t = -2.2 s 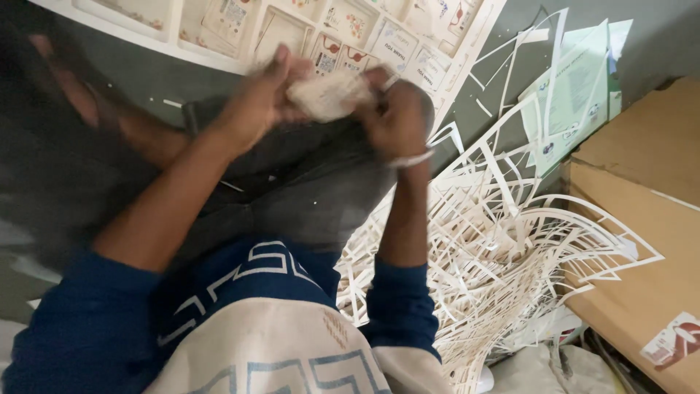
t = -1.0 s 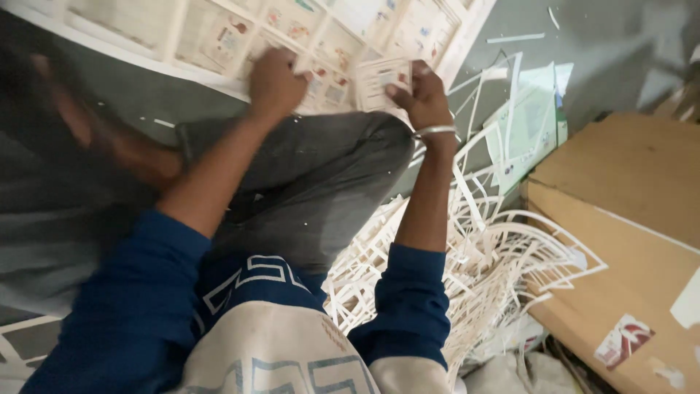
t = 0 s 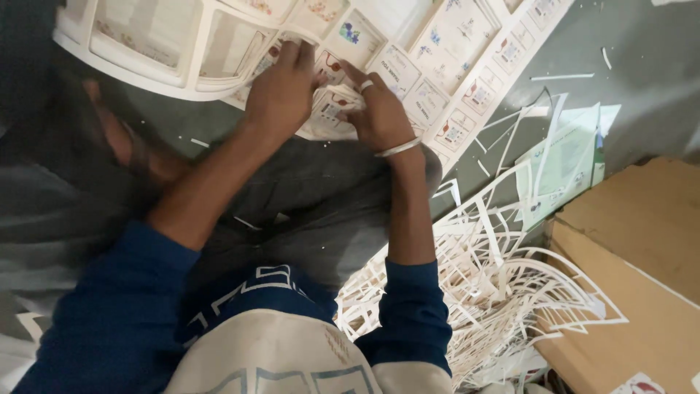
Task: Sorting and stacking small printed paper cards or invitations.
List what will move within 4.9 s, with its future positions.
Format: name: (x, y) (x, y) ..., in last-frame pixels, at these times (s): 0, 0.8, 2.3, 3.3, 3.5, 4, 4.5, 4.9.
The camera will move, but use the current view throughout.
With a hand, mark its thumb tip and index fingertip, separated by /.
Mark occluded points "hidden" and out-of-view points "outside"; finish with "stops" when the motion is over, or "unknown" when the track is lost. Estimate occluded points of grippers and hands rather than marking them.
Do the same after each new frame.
stack of QR-code cards: (335, 109) (330, 103) (337, 90) (326, 96) (330, 91) (333, 92) (333, 99) (333, 101)
stack of large die-cut printed sheets: (290, 38) (295, 25) (298, 22) (293, 19) stops
left hand: (322, 76)/(310, 47) (318, 66)/(317, 68) (322, 71)/(321, 68) (325, 68)/(321, 78) (329, 71)/(324, 69) (327, 70)/(324, 65) (325, 65)/(321, 64) (325, 67)/(326, 79)
right hand: (343, 115)/(347, 64) (342, 113)/(340, 51) (338, 100)/(349, 55) (336, 103)/(332, 62) (335, 99)/(341, 67) (337, 96)/(343, 54) (345, 109)/(357, 82) (342, 106)/(339, 62)

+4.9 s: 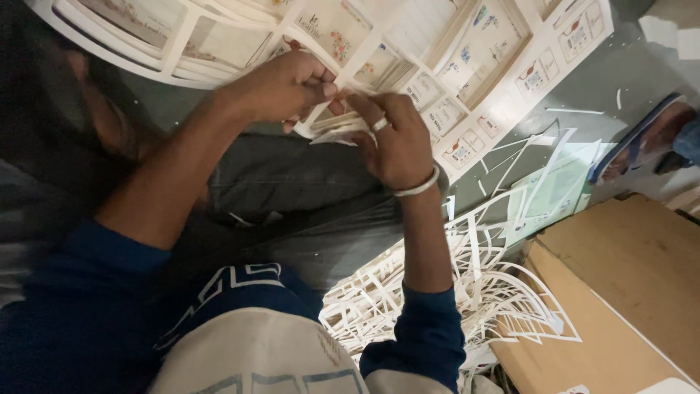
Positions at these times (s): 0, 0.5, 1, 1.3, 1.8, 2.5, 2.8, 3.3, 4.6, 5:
stack of QR-code cards: (340, 129) (336, 123) (425, 148) (335, 225) (318, 218) (322, 224) (326, 229) (333, 213) (488, 132) outside
stack of large die-cut printed sheets: (306, 38) (309, 41) (303, 39) (346, 136) stops
left hand: (337, 88)/(336, 99) (335, 92)/(333, 101) (336, 90)/(316, 97) (310, 196)/(364, 184) (296, 176)/(354, 170) (323, 226)/(356, 197) (323, 237)/(358, 202) (324, 177)/(358, 180) (366, 155)/(390, 173) (358, 141)/(369, 152)
right hand: (349, 134)/(353, 90) (353, 131)/(347, 93) (424, 170)/(455, 124) (341, 242)/(353, 188) (292, 260)/(361, 196) (304, 247)/(353, 199) (291, 277)/(356, 212) (315, 255)/(375, 197) (498, 151)/(498, 143) outside

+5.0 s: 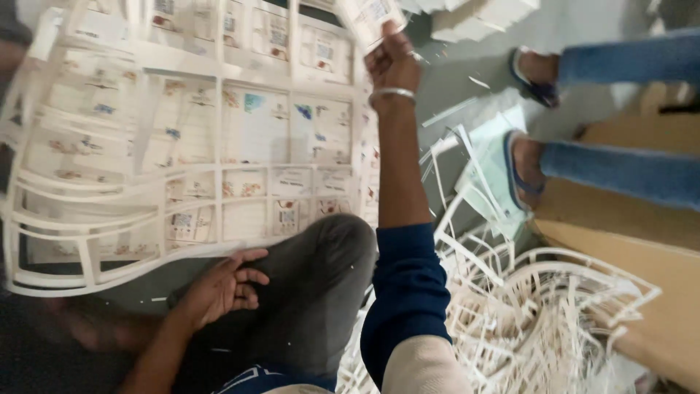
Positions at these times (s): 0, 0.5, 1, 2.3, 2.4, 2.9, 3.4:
stack of large die-cut printed sheets: (197, 131) (197, 131) (197, 131) (184, 203) (185, 202) (189, 211) (187, 214)
stack of white thank-you cards: (291, 181) (291, 181) (291, 181) (274, 202) (278, 204) (280, 206) (274, 216)
left hand: (233, 256)/(261, 257) (232, 256)/(265, 259) (245, 266)/(264, 266) (253, 193)/(252, 198) (257, 193)/(255, 207) (251, 197)/(259, 208) (245, 192)/(256, 205)
right hand: (393, 31)/(386, 36) outside unknown

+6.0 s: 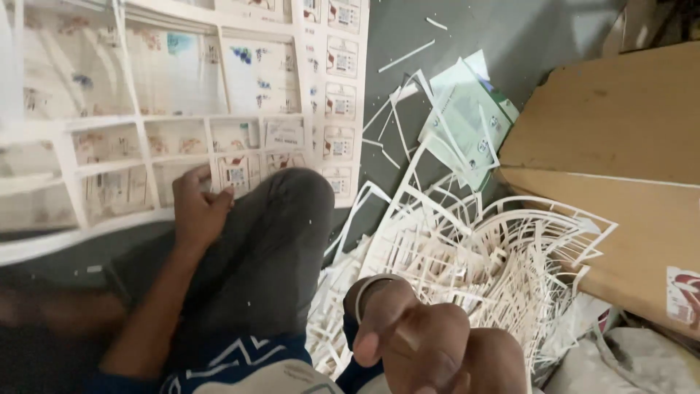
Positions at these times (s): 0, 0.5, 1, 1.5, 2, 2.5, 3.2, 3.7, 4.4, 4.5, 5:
stack of large die-cut printed sheets: (159, 98) (125, 135) (125, 166) (124, 160) (128, 164) (132, 166) (126, 169) (126, 167) (127, 163) (129, 165) (135, 166)
fanned bunch of QR-code cards: (235, 175) (235, 175) (235, 175) (210, 178) (209, 183) (203, 187) (211, 181) (206, 179) (204, 180) (205, 184) (201, 178)
left hand: (228, 188)/(211, 171) (210, 164)/(210, 167) (187, 165)/(182, 164) (188, 168)/(192, 173) (190, 169)/(196, 171) (189, 170)/(192, 174) (185, 162)/(185, 169) (186, 166)/(191, 172) (186, 163)/(191, 175) (185, 163)/(189, 174) (188, 177)/(181, 172)

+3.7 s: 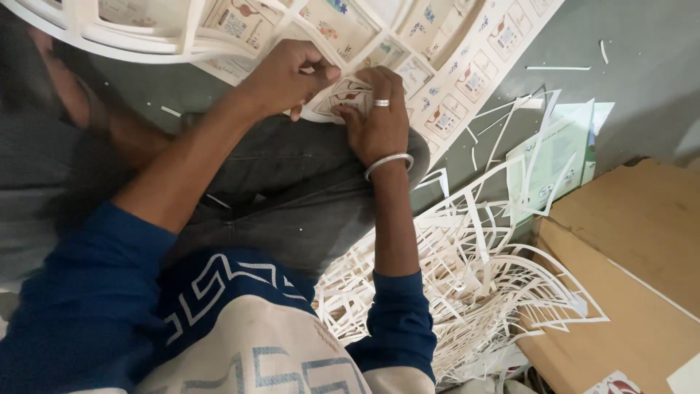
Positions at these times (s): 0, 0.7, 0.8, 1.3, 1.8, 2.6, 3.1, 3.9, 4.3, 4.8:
stack of large die-cut printed sheets: (279, 31) (281, 27) (280, 30) (280, 32) (289, 41) (279, 39) (284, 39) (276, 58) (268, 49) (272, 52)
fanned bunch of QR-code cards: (348, 98) (345, 98) (342, 102) (338, 91) (345, 103) (344, 216) stops
left hand: (336, 71)/(331, 78) (337, 67)/(328, 80) (335, 65)/(327, 78) (321, 78)/(317, 68) (335, 84)/(331, 89) (339, 104)/(337, 93) (335, 100)/(333, 96) (332, 80)/(331, 80) (334, 82)/(336, 77) (340, 93)/(344, 85)
right hand: (338, 106)/(365, 71) (335, 106)/(357, 72) (335, 107)/(360, 75) (336, 107)/(349, 65) (345, 116)/(359, 78) (362, 87)/(361, 79) (363, 68)/(360, 66) (384, 173)/(399, 154) (364, 85)/(362, 77) (366, 77)/(367, 75)

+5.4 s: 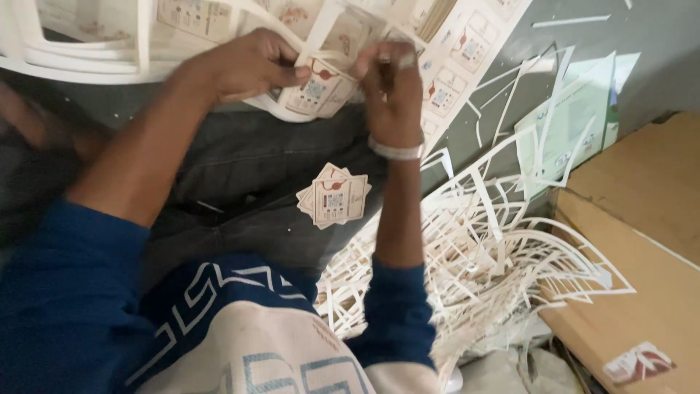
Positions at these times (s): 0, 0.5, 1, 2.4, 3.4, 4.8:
stack of large die-cut printed sheets: (246, 33) (243, 37) (240, 22) (250, 20) (241, 14) (243, 13)
left hand: (312, 80)/(320, 79) (307, 46)/(315, 66) (310, 51)/(298, 74) (321, 44)/(300, 61) (315, 61)/(318, 63) (315, 57)/(299, 76)
right hand: (352, 67)/(364, 50) (325, 107)/(345, 96) (313, 103)/(332, 63) (332, 105)/(333, 70) (321, 102)/(330, 63) (315, 107)/(327, 65)

